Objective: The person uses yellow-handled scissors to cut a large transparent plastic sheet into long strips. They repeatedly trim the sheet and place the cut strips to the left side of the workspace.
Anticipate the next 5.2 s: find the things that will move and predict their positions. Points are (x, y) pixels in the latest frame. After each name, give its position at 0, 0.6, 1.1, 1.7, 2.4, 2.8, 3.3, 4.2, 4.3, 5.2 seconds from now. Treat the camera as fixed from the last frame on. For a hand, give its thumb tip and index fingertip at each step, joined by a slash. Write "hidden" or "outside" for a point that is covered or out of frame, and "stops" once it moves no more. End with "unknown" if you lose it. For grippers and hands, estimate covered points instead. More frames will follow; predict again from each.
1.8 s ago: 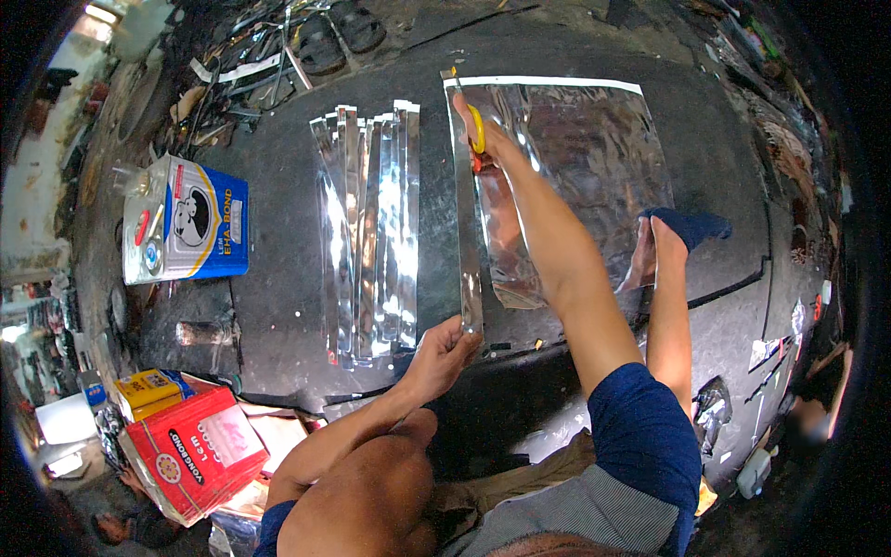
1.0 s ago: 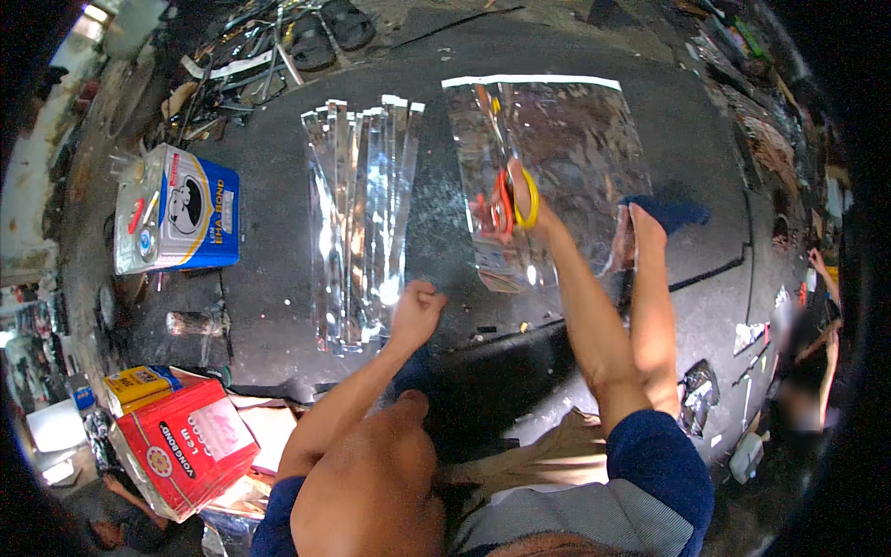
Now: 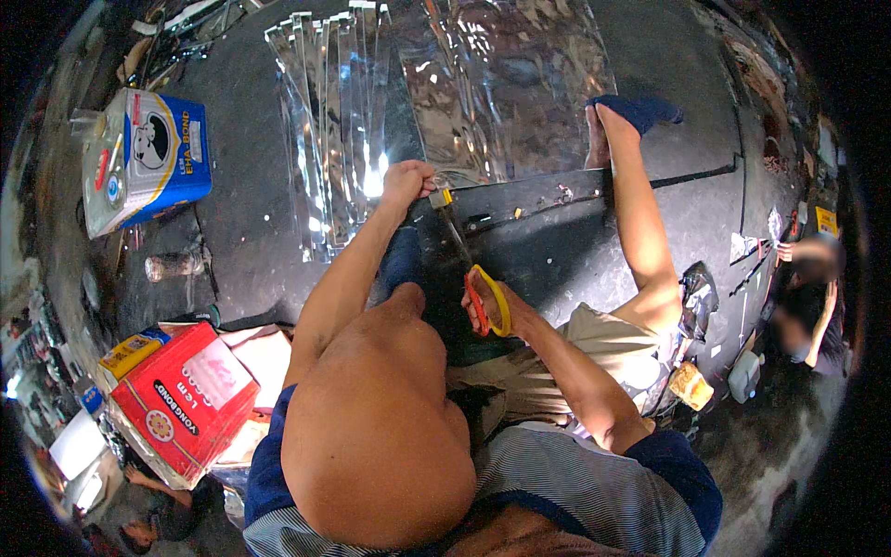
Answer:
yellow and orange-handled scissors: (469, 265) (463, 245) (469, 242) (466, 233) (463, 222) (459, 207) (446, 141) (434, 100) (434, 96) outside
large shiny plastic sheet: (504, 86) (503, 83) (504, 80) (506, 81) (502, 82) (506, 80) (506, 69) stops
left hand: (429, 169)/(431, 171) (429, 165)/(433, 170) (431, 164)/(434, 171) (445, 183)/(436, 198) (443, 177)/(439, 192) (442, 173)/(447, 185) (444, 168)/(453, 179) (445, 181)/(451, 191) (446, 181)/(451, 191) (422, 199)/(424, 215)
right hand: (476, 268)/(468, 305) (470, 246)/(464, 285) (478, 235)/(465, 283) (463, 234)/(464, 268) (459, 226)/(463, 262) (459, 208)/(463, 249) (437, 133)/(441, 170) (428, 91)/(430, 127) (427, 86)/(429, 123) outside/(388, 22)

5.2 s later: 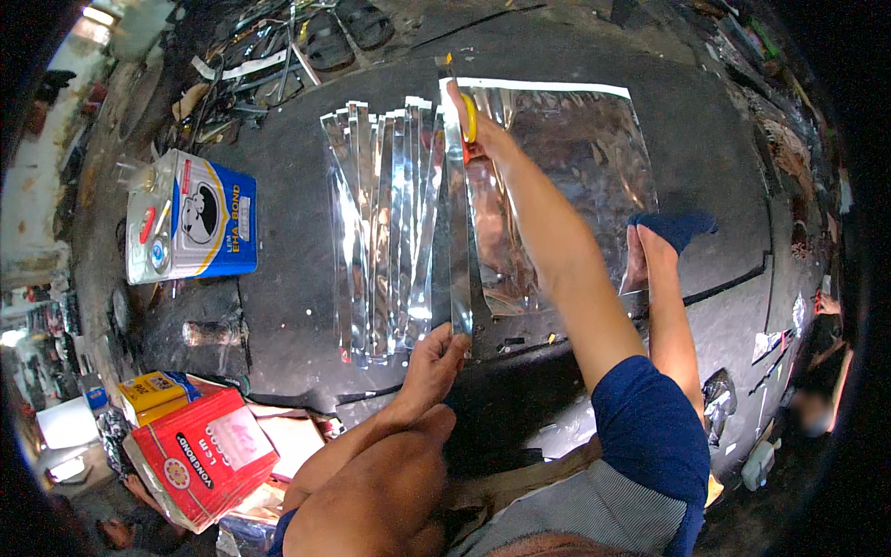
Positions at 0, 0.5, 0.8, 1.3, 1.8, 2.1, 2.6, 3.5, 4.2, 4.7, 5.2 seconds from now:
yellow and orange-handled scissors: (462, 102) (534, 193) (544, 348) (505, 369) (508, 344) (509, 341) (509, 332) (502, 231) (488, 117) (485, 100) (548, 172)
long shiny plastic strip: (458, 209) (434, 200) (434, 198) (434, 198) (434, 198) (434, 198) (434, 198) (434, 198) (434, 198) (434, 198) hidden
long shiny plastic strip: hidden hidden hidden hidden hidden hidden hidden hidden hidden (471, 199) (437, 203)
left hand: (466, 334)/(466, 348) (458, 310)/(444, 303) (493, 288)/(493, 289) (483, 275)/(487, 277) (497, 284)/(492, 294) (499, 289)/(495, 296) (496, 289)/(495, 299) (501, 291)/(506, 297) (495, 310)/(501, 314) (472, 324)/(469, 341) (439, 308)/(423, 305)
right hand: (454, 87)/(448, 122) (544, 183)/(521, 227) (557, 341)/(531, 373) (512, 376)/(494, 403) (508, 347)/(500, 375) (510, 343)/(500, 374) (510, 333)/(506, 368) (494, 228)/(493, 244) (476, 104)/(485, 103) (473, 85)/(473, 115) (558, 155)/(538, 204)

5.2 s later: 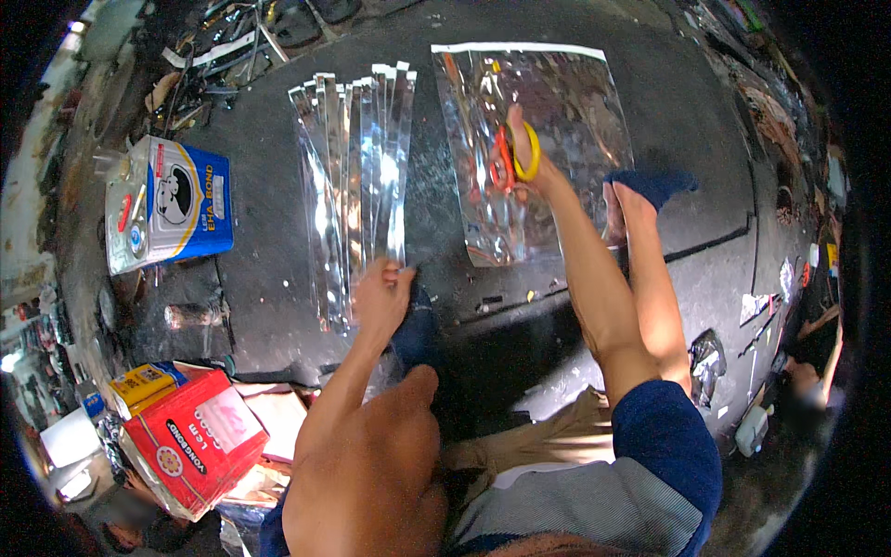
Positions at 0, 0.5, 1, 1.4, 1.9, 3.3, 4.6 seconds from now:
yellow and orange-handled scissors: (510, 127) (519, 339) (502, 315) (497, 303) (497, 295) (458, 82) (522, 301)
large shiny plastic sheet: (536, 146) (537, 160) (538, 164) (537, 163) (538, 162) (545, 138) (538, 143)
long shiny plastic strip: hidden hidden hidden hidden hidden (458, 155) (405, 167)
left hand: (409, 269)/(393, 268) (469, 251)/(471, 242) (468, 238)/(471, 244) (479, 253)/(477, 264) (482, 253)/(481, 262) (478, 267)/(477, 277) (479, 241)/(473, 231)
right hand: (519, 109)/(502, 159) (534, 343)/(512, 378) (508, 315)/(495, 352) (497, 306)/(491, 338) (494, 299)/(497, 333) (448, 73)/(452, 85) (539, 302)/(510, 337)

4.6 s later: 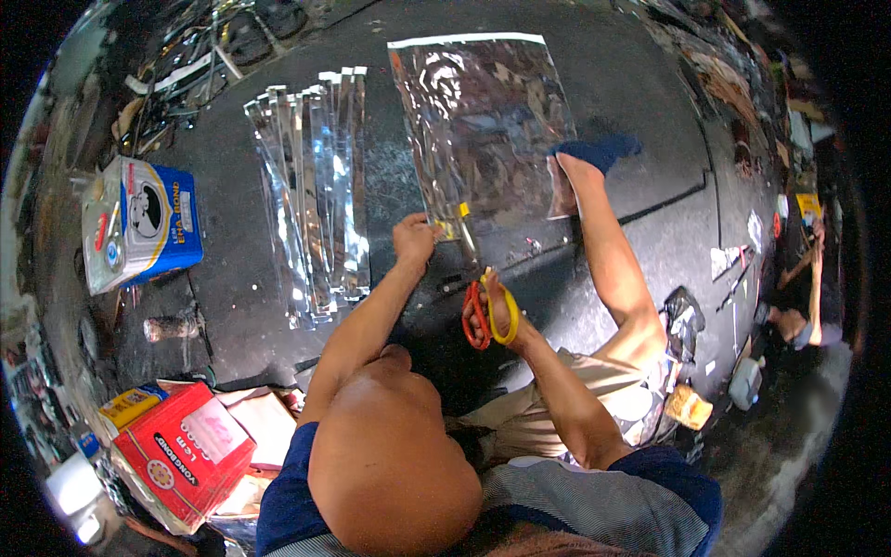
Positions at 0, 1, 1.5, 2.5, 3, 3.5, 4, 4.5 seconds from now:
yellow and orange-handled scissors: (479, 274) (445, 289) (438, 280) (427, 207) (410, 136) (397, 76) (394, 58) (467, 208)
large shiny plastic sheet: (483, 128) (476, 146) (471, 147) (475, 143) (471, 134) stops
long shiny plastic strip: hidden hidden hidden hidden hidden (384, 144) (361, 151) (353, 155)
left hand: (436, 227)/(430, 219) (415, 223)/(418, 231) (421, 239)/(420, 249) (423, 236)/(428, 242) (417, 240)/(418, 251) (403, 253)/(398, 269) (374, 264)/(375, 277) (429, 240)/(418, 240)
right hand: (494, 273)/(472, 311) (442, 290)/(439, 323) (435, 281)/(434, 317) (419, 207)/(425, 230) (404, 121)/(405, 144) (381, 61)/(394, 89) (386, 51)/(390, 90) (479, 198)/(462, 241)

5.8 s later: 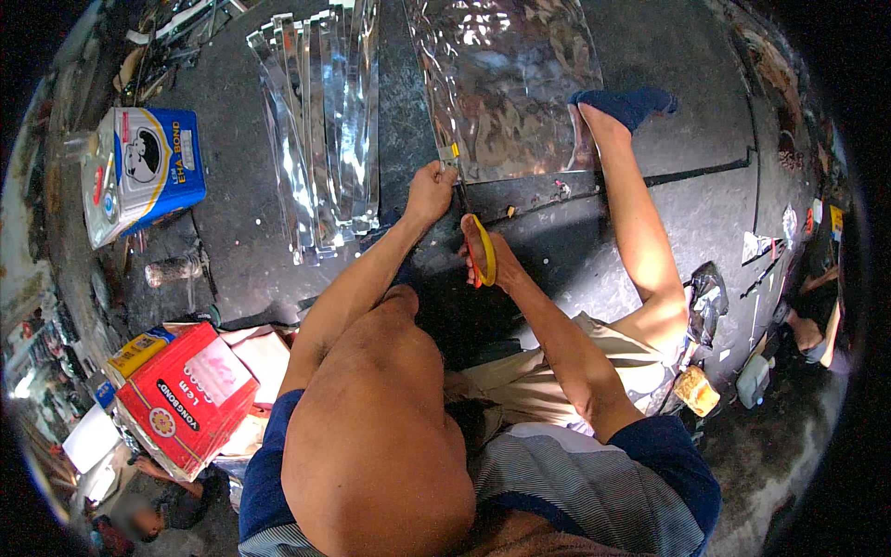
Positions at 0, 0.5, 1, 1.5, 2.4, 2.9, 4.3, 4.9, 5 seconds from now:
yellow and orange-handled scissors: (471, 216) (469, 195) (452, 106) (431, 19) (485, 46) (498, 261) (486, 192) (466, 92) (468, 85)
large shiny plastic sheet: (505, 81) (506, 76) (503, 64) (503, 56) (513, 61) (511, 81) (513, 77) (515, 71) (520, 67)
long shiny plastic strip: hidden hidden hidden (422, 74) (370, 75) hidden hidden hidden hidden
left hand: (454, 169)/(452, 177) (454, 166)/(456, 177) (454, 166)/(461, 176) (448, 180)/(451, 192) (403, 178)/(385, 170) (458, 160)/(462, 160) (472, 171)/(478, 176) stops
right hand: (471, 217)/(467, 256) (468, 193)/(471, 237) (443, 95)/(444, 127) (415, 1)/(423, 33) (489, 33)/(479, 79) (505, 264)/(490, 301) (482, 192)/(488, 234) (456, 83)/(454, 113) (453, 75)/(452, 104)

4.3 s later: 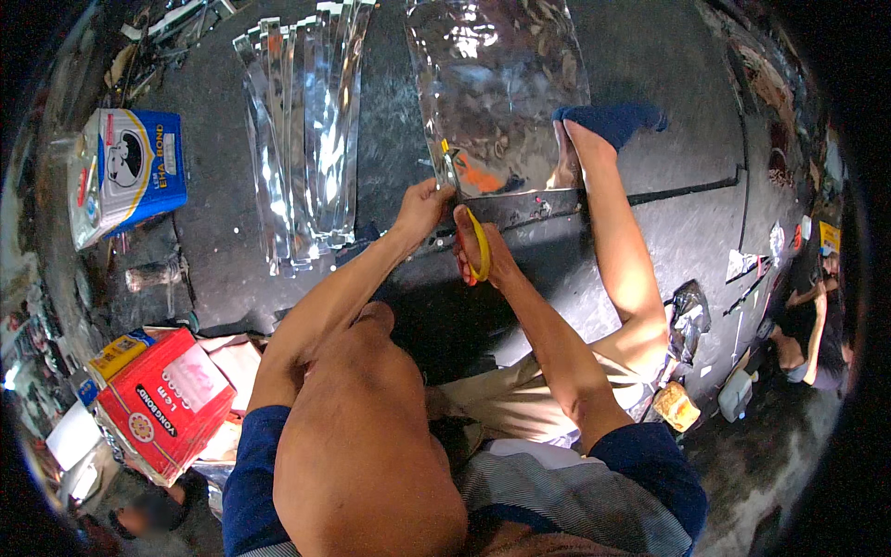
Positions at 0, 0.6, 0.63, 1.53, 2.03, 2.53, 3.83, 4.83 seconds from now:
yellow and orange-handled scissors: (464, 209) (448, 105) (451, 98) outside (480, 106) (495, 255) (429, 249) (421, 212)
large shiny plastic sheet: (498, 91) (500, 85) (505, 81) (502, 76) (502, 76) (488, 70) (449, 93) (445, 90)
long shiny plastic strip: hidden hidden hidden (402, 78) (358, 99) hidden hidden hidden
left hand: (451, 187)/(457, 192) (453, 195)/(460, 198) (452, 194)/(458, 198) (416, 207)/(418, 221) (423, 200)/(418, 190) (435, 142)/(440, 147) (404, 175)/(404, 189) (409, 190)/(416, 191)
right hand: (459, 209)/(465, 252) (438, 96)/(436, 126) (436, 87)/(435, 116) outside/(411, 17) (509, 99)/(471, 144) (523, 258)/(475, 300) (432, 250)/(429, 286) (419, 210)/(428, 254)

